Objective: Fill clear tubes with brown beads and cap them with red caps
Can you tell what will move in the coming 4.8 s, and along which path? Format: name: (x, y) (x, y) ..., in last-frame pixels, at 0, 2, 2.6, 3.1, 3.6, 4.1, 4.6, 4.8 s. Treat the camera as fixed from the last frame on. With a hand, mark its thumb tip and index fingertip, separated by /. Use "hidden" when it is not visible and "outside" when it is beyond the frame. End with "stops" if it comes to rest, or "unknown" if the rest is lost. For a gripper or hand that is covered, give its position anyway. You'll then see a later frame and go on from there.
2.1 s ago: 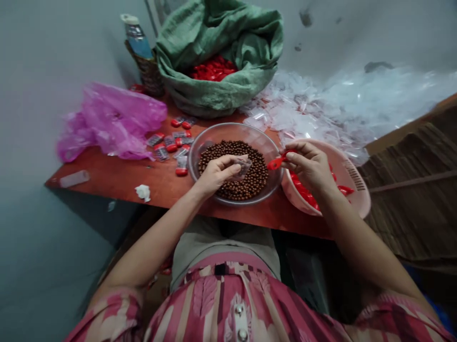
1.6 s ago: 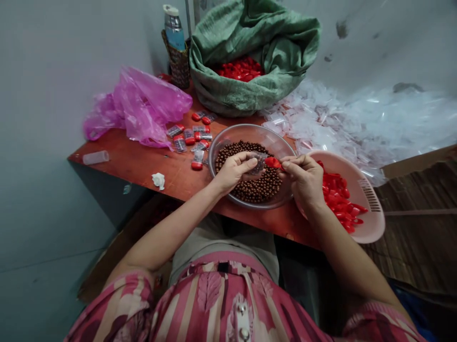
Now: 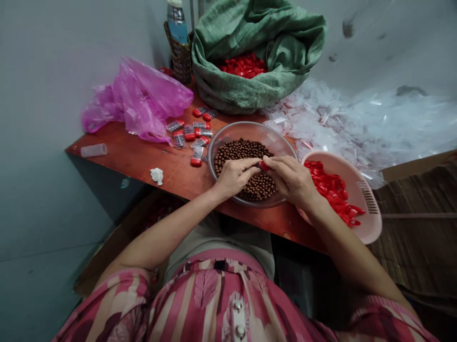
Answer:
clear plastic tube: hidden hidden (253, 169) (249, 166) (268, 163) (263, 168) stops
left hand: (261, 169)/(268, 165) (239, 147)/(240, 140) (235, 145)/(238, 139) (238, 149)/(243, 138) (268, 169)/(267, 160) stops
right hand: (269, 172)/(260, 163) (305, 149)/(304, 147) (254, 172)/(253, 176) (251, 172)/(251, 162) (280, 168)/(279, 153) (336, 196)/(331, 195) (332, 195)/(334, 195) (346, 182)/(352, 182)

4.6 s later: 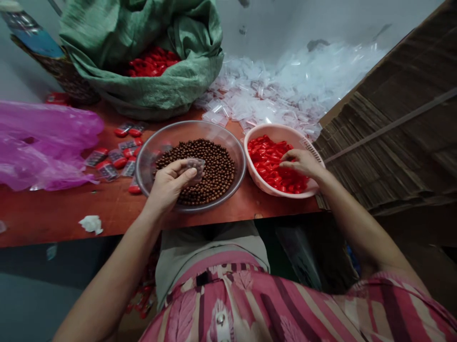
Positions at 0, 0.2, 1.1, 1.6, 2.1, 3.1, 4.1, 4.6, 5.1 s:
clear plastic tube: (196, 170) (197, 170) (186, 167) (193, 169) (195, 175) (194, 172) hidden hidden hidden
red cap: hidden (281, 147) (203, 157) (194, 163) (200, 173) (197, 169) hidden hidden hidden
left hand: (198, 169)/(198, 161) (198, 169)/(199, 162) (184, 166)/(194, 160) (194, 171)/(200, 161) (198, 177)/(205, 170) (195, 174)/(202, 164) (145, 149)/(143, 136) (162, 157)/(164, 151) (157, 156)/(161, 149)
right hand: (282, 162)/(284, 161) (282, 148)/(288, 145) (207, 169)/(198, 162) (204, 166)/(186, 156) (211, 176)/(191, 170) (196, 168)/(196, 169) (226, 119)/(225, 116) (219, 122)/(215, 117) (192, 165)/(192, 166)

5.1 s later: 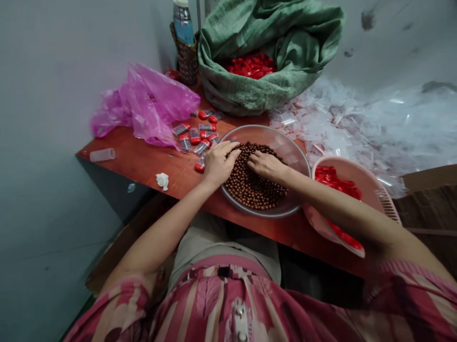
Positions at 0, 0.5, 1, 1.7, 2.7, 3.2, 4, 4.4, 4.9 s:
clear plastic tube: (250, 163) (258, 166) (275, 166) (269, 163) (276, 173) (268, 171) (274, 175) stops
red cap: hidden hidden hidden hidden (358, 174) (290, 169) (287, 174) (284, 171) (279, 171)
left hand: (238, 150)/(241, 145) (243, 154)/(248, 142) (276, 176)/(275, 165) (276, 170)/(268, 161) (283, 175)/(278, 168) (275, 171)/(275, 165) (279, 180)/(284, 172) (279, 179)/(282, 174) (275, 179)/(282, 173)
right hand: (253, 167)/(250, 167) (256, 180)/(251, 162) (281, 178)/(279, 160) (287, 176)/(287, 168) (359, 177)/(355, 176) (289, 173)/(296, 164) (287, 179)/(290, 173) (283, 177)/(283, 169) (283, 177)/(279, 165)

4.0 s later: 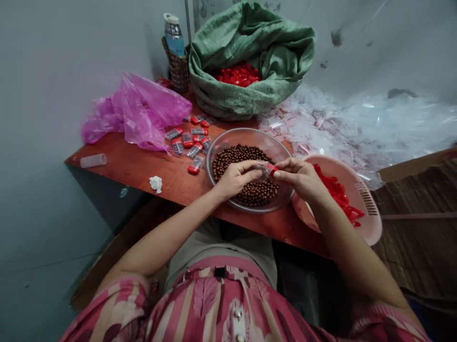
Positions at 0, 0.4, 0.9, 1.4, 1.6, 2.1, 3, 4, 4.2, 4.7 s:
red cap: (273, 170) (271, 167) (265, 166) (262, 173) (262, 160) (269, 169) hidden hidden hidden hidden
clear plastic tube: hidden hidden hidden hidden hidden hidden hidden (287, 136) (271, 152) (255, 164)
left hand: (265, 174)/(270, 167) (265, 173)/(269, 170) (262, 175)/(269, 169) (259, 177)/(265, 174) (258, 167)/(262, 161) (259, 175)/(265, 168) (216, 133)/(214, 121) (238, 152)/(240, 143) (259, 164)/(265, 149) (251, 164)/(250, 159)
right hand: (273, 174)/(277, 169) (269, 172)/(270, 166) (269, 172)/(265, 161) (266, 178)/(259, 170) (271, 169)/(267, 152) (277, 162)/(264, 164) (302, 135)/(301, 134) (285, 149)/(283, 129) (273, 158)/(269, 149) (258, 167)/(253, 160)

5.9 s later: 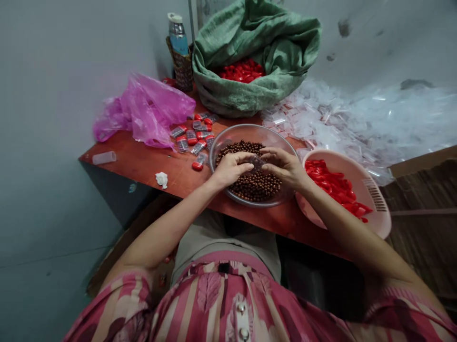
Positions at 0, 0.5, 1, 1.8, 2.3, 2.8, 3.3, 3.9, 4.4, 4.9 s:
clear plastic tube: (255, 163) (243, 160) (251, 166) (261, 166) (265, 166) (261, 173) (263, 167) (258, 167) (224, 135) (217, 125)
red cap: hidden hidden hidden (266, 153) (268, 157) (264, 167) (269, 160) (260, 156) (227, 122) (226, 124)
left hand: (255, 167)/(259, 157) (262, 163)/(259, 155) (270, 168)/(269, 163) (267, 164)/(268, 160) (264, 170)/(270, 165) (259, 175)/(264, 177) (262, 168)/(268, 163) (261, 164)/(263, 161) (235, 128)/(232, 122) (234, 143)/(235, 137)
right hand: (262, 168)/(259, 154) (268, 178)/(267, 171) (330, 191)/(334, 194) (270, 166)/(263, 154) (275, 164)/(270, 156) (270, 174)/(266, 169) (270, 171)/(264, 149) (255, 172)/(260, 147) (266, 153)/(274, 122) (296, 138)/(301, 146)

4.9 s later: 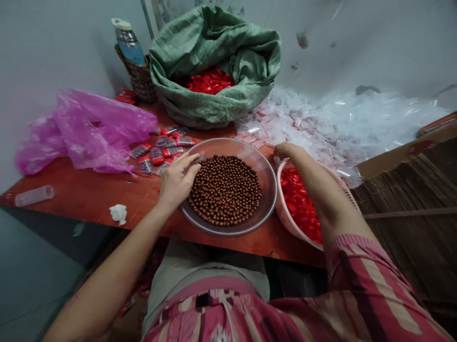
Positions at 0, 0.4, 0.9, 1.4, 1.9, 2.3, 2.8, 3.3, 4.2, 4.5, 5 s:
clear plastic tube: hidden hidden (221, 168) (212, 182) (220, 179) (222, 191) (220, 191) (221, 183) (229, 189) (229, 185) (232, 192)
left hand: (200, 166)/(202, 157) (202, 166)/(205, 160) (222, 169)/(225, 171) (200, 174)/(202, 163) (203, 178)/(207, 162) (217, 189)/(223, 187) (204, 180)/(213, 172) (212, 188)/(219, 173) (226, 191)/(227, 183) (235, 187)/(232, 177) (237, 194)/(235, 184)
right hand: (271, 148)/(277, 155) (268, 141)/(273, 142) (225, 177)/(220, 161) (218, 190)/(210, 187) (219, 192)/(216, 169) (221, 200)/(225, 190) (229, 195)/(224, 199) (220, 192)/(223, 182) (241, 196)/(239, 193) (285, 188)/(281, 187) (312, 192)/(314, 185)

